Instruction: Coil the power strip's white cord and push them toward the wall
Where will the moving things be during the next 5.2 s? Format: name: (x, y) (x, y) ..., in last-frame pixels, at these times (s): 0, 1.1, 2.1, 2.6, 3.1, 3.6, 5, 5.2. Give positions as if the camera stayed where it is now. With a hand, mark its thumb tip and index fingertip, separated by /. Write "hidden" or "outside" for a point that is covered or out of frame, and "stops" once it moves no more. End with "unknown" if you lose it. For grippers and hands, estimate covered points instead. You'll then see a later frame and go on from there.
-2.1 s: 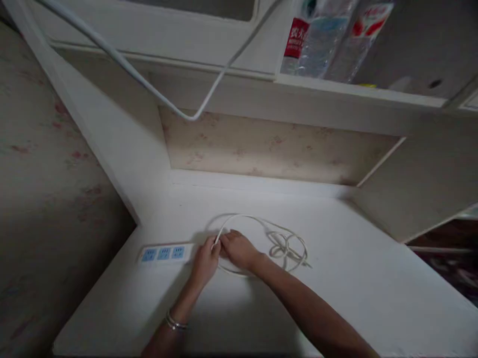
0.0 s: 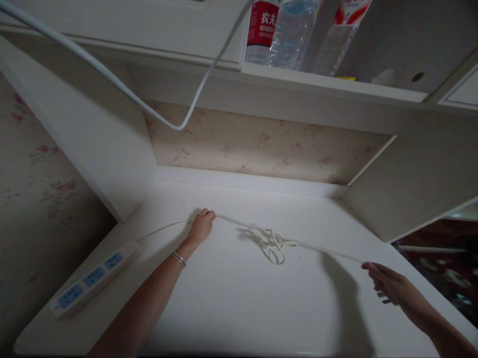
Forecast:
white power strip with blue sockets: (96, 277) (108, 270) (125, 264) (125, 264) (125, 264) (122, 268) (126, 261) (126, 261)
white power cord: (269, 242) (252, 237) (232, 239) (217, 249) (244, 249) (262, 253) (220, 238) (218, 239)
left hand: (214, 217)/(215, 220) (188, 237)/(189, 236) (199, 244)/(204, 240) (195, 248)/(202, 250) (198, 247)/(201, 252) (196, 236)/(198, 240) (199, 242)/(201, 236) (199, 244)/(206, 238)
right hand: (369, 269)/(361, 267) (247, 257)/(254, 275) (213, 236)/(209, 234) (197, 249)/(193, 237) (261, 217)/(264, 225) (296, 259)/(292, 254) (207, 236)/(205, 247) (199, 239)/(197, 246)

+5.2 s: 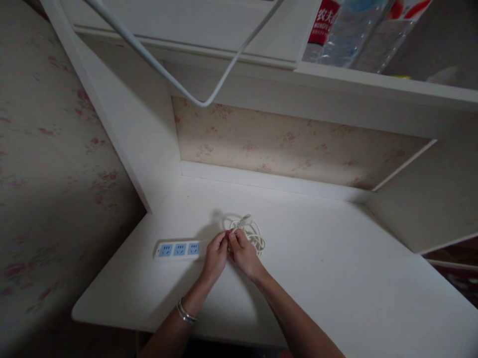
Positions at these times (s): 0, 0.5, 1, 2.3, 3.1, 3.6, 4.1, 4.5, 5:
white power cord: (246, 234) (243, 231) (239, 245) (274, 250) (265, 245) (253, 238) (242, 238) (238, 244) (240, 266)
left hand: (228, 237)/(233, 232) (228, 237)/(227, 246) (229, 235)/(232, 227) (241, 247)/(242, 243) (230, 240)/(235, 239) (229, 242)/(236, 238) (235, 240)/(235, 240) (229, 236)/(231, 234) (228, 237)/(229, 229)
right hand: (230, 232)/(227, 239) (230, 237)/(225, 234) (243, 242)/(235, 227) (311, 260)/(304, 258) (251, 247)/(252, 263) (233, 225)/(235, 237) (238, 231)/(235, 233) (239, 241)/(239, 232) (239, 243)/(237, 238)

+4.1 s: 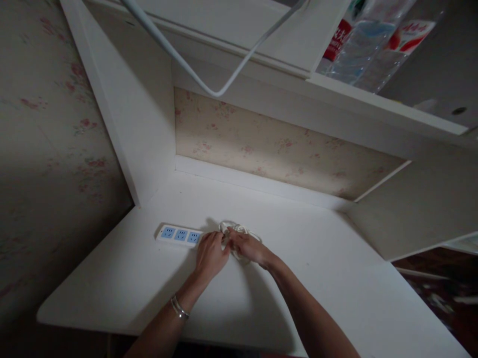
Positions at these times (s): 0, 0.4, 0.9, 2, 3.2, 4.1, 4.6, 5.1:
white power cord: (236, 239) (232, 244) (232, 267) (231, 266) (232, 265) (230, 263) (232, 271) (239, 265)
left hand: (228, 240)/(228, 240) (223, 236)/(224, 234) (222, 237)/(223, 229) (224, 240)/(227, 229) (230, 239)/(234, 241) (227, 237)/(227, 226) (229, 236)/(235, 235) (228, 248)/(228, 252)
right hand: (233, 231)/(229, 233) (232, 241)/(232, 233) (233, 243)/(230, 238) (240, 241)/(235, 244) (239, 243)/(232, 244) (237, 252)/(232, 241) (231, 246)/(230, 238) (247, 234)/(246, 236)

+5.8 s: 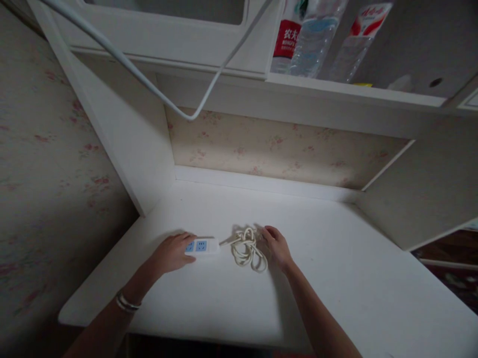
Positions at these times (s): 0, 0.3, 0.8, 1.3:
white power strip with blue sockets: (193, 247) (196, 243) (185, 218) (182, 216)
white power cord: (247, 249) (245, 244) (219, 209) (215, 200)
left hand: (190, 257)/(198, 241) (199, 250)/(197, 240) (195, 219)/(186, 217) (209, 224)/(208, 222)
right hand: (264, 230)/(263, 229) (273, 242)/(271, 242) (247, 261)/(244, 266) (242, 256)/(239, 260)

